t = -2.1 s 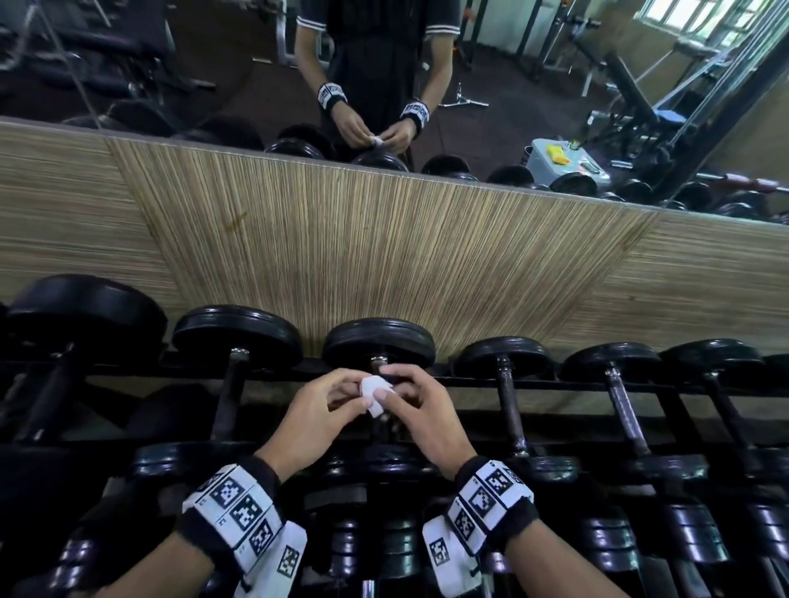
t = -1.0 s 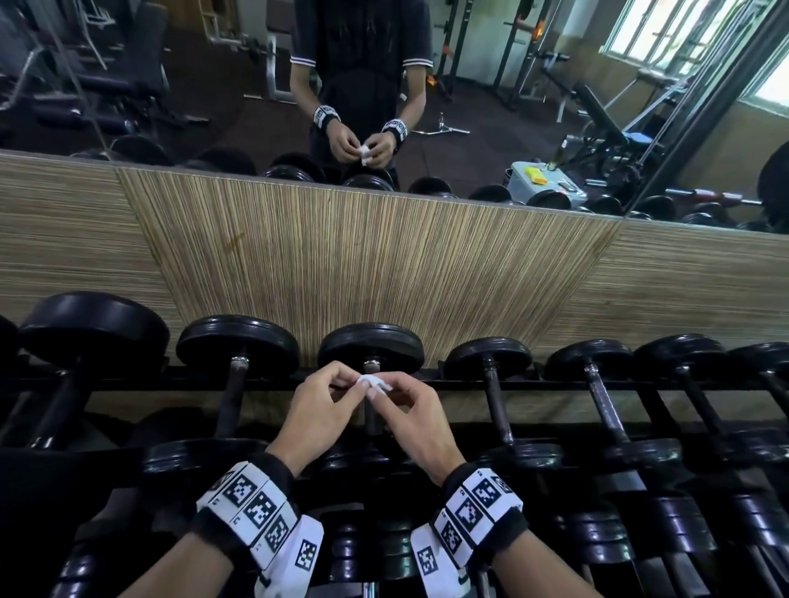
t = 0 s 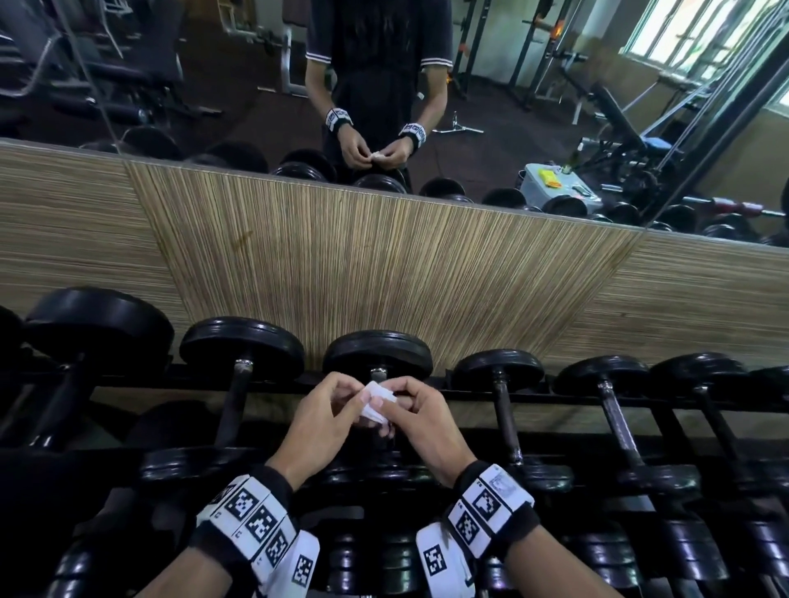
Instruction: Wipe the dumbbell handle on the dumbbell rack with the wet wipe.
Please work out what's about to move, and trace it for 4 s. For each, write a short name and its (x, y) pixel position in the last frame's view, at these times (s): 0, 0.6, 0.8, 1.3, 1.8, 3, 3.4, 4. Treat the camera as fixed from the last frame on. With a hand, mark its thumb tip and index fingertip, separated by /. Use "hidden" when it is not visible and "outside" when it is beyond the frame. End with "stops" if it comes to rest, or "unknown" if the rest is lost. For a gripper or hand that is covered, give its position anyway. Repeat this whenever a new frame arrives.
white wet wipe: (376, 402) (380, 397) (378, 399) (381, 403) (410, 391) (393, 391) (394, 400) (396, 431)
left hand: (367, 392)/(366, 396) (367, 389)/(370, 385) (367, 390)/(372, 385) (373, 411)/(377, 396) (275, 417)/(273, 407) (250, 404)/(252, 412) stops
right hand: (375, 399)/(376, 395) (383, 407)/(383, 370) (382, 405)/(378, 378) (374, 413)/(371, 399) (414, 393)/(405, 393) (388, 393)/(377, 393) (390, 404)/(378, 405) (393, 429)/(383, 431)

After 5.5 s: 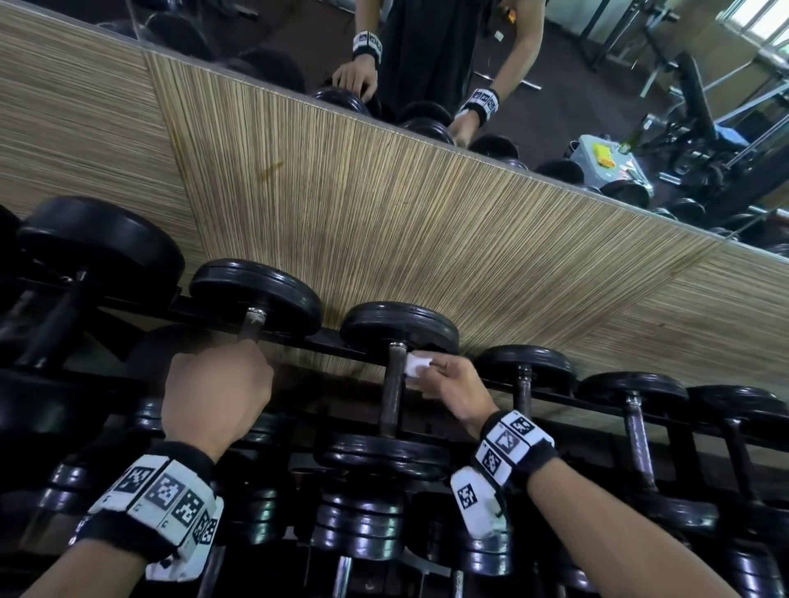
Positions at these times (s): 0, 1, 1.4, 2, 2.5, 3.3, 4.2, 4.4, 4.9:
white wet wipe: (417, 365) (406, 421) (403, 366) (400, 356) (401, 369) (395, 348) (376, 370) (378, 358) (376, 391)
left hand: (260, 366)/(259, 379) (262, 365)/(261, 374) (262, 361)/(261, 371) (260, 360)/(259, 368) (261, 363)/(259, 373) (263, 362)/(259, 374) (370, 370)/(378, 369) (380, 357)/(381, 361) (375, 382)/(380, 401)
right hand: (417, 372)/(410, 361) (406, 424)/(399, 421) (405, 375)/(400, 373) (403, 364)/(398, 357) (402, 371)/(394, 368) (396, 348)/(390, 350) (461, 406)/(454, 399) (538, 430)/(532, 435) (552, 437)/(539, 450)

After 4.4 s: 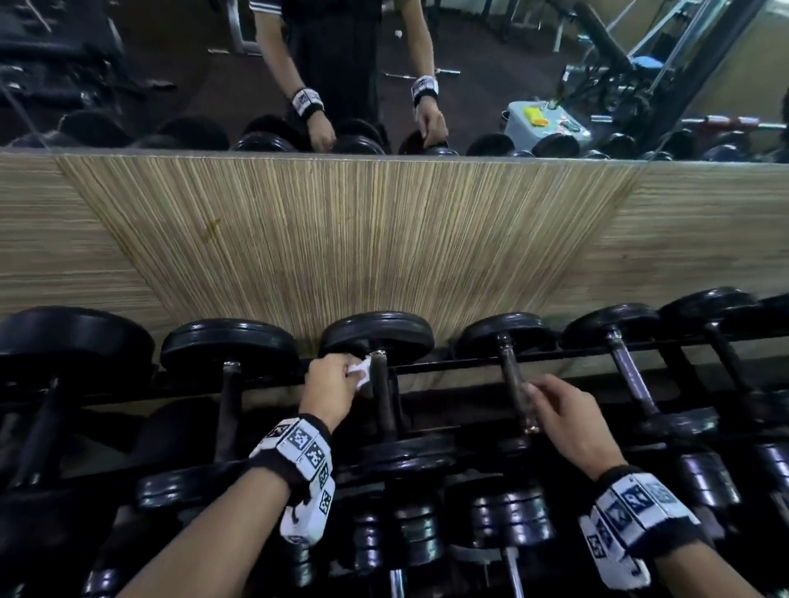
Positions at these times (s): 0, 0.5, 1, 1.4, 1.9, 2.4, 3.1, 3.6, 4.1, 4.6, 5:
white wet wipe: (361, 371) (367, 403) (368, 411) (370, 424) (364, 379) (365, 402) (369, 426) (370, 431) (371, 396) (366, 372) (368, 433)
left hand: (362, 370)/(365, 373) (365, 394)/(373, 411) (366, 406)/(374, 414) (369, 420)/(377, 428) (363, 379)/(374, 369) (361, 398)/(373, 390) (373, 426)/(381, 435) (367, 424)/(377, 426) (368, 399)/(381, 403) (363, 373)/(376, 377) (364, 431)/(376, 441)
right hand: (527, 390)/(524, 397) (541, 393)/(534, 409) (544, 394)/(535, 410) (545, 393)/(534, 408) (545, 393)/(535, 409) (546, 394)/(537, 410) (546, 394)/(536, 410) (546, 395)/(538, 412) (547, 395)/(538, 410) (549, 396)/(538, 410) (541, 395)/(537, 412)

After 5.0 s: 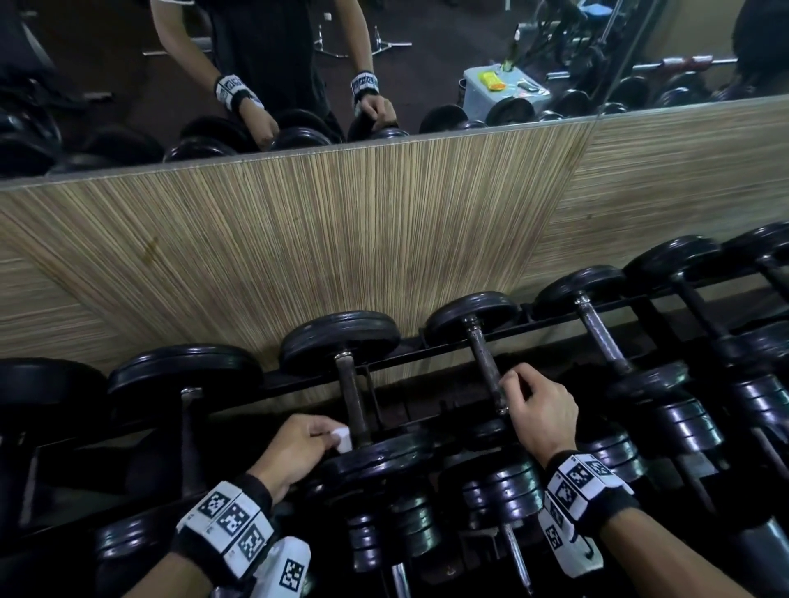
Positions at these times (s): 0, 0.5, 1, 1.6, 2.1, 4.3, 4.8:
white wet wipe: (341, 439) (412, 463) hidden hidden hidden hidden (210, 450)
left hand: (338, 438)/(349, 446) (401, 470)/(388, 421) unknown
right hand: (511, 374)/(509, 392) (414, 460)/(402, 453) unknown

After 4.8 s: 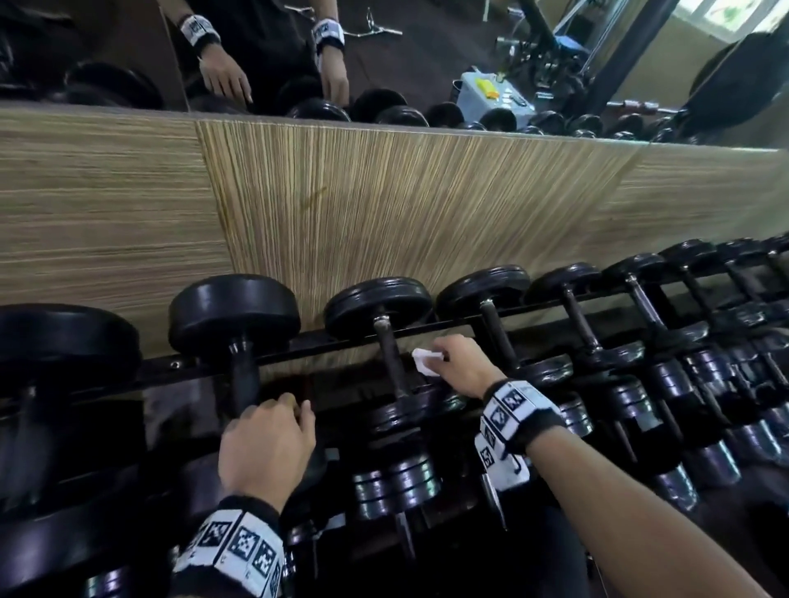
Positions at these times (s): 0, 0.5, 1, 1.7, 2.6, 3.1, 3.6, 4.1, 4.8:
white wet wipe: (427, 361) (408, 376) (388, 391) hidden (418, 381) (417, 385) (416, 384) (397, 368) (392, 380)
left hand: (304, 416)/(290, 437) (304, 421)/(292, 441) (303, 420)/(292, 439) (302, 419)/(292, 436) (301, 427)/(292, 439) (302, 425)/(293, 438) (303, 423)/(293, 438) (384, 387)/(381, 361) (389, 397)/(401, 399)
right hand: (428, 364)/(433, 373) (415, 385)/(419, 390) (389, 394)/(389, 391) (413, 385)/(415, 390) (415, 384)/(423, 386) (412, 386)/(416, 389) (418, 380)/(419, 381) (401, 366)/(403, 366) (426, 349)/(417, 357)

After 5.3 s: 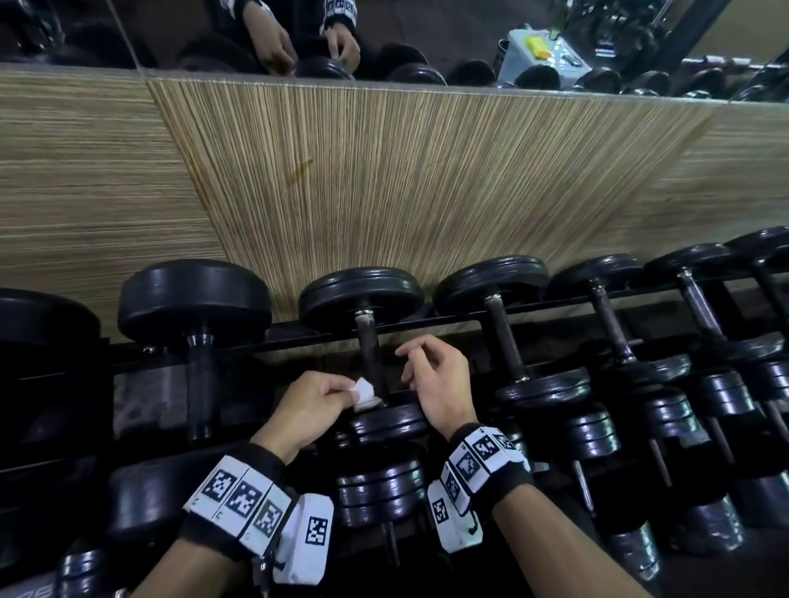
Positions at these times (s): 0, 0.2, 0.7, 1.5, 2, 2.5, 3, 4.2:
white wet wipe: (364, 393) (355, 394) (360, 394) (361, 390) (381, 368) (397, 337) (380, 324) (383, 327)
left hand: (356, 393)/(363, 396) (351, 392)/(352, 393) (364, 393)/(366, 404) (366, 396)/(368, 398) (368, 361)/(368, 360) (257, 269)/(237, 275) (250, 266)/(231, 281) (247, 267)/(231, 279)
right hand: (416, 352)/(402, 358) (424, 353)/(409, 360) (425, 353)/(409, 360) (425, 365)/(407, 372) (386, 368)/(394, 381) (398, 334)/(399, 339) (380, 326)/(377, 337) (386, 325)/(381, 336)

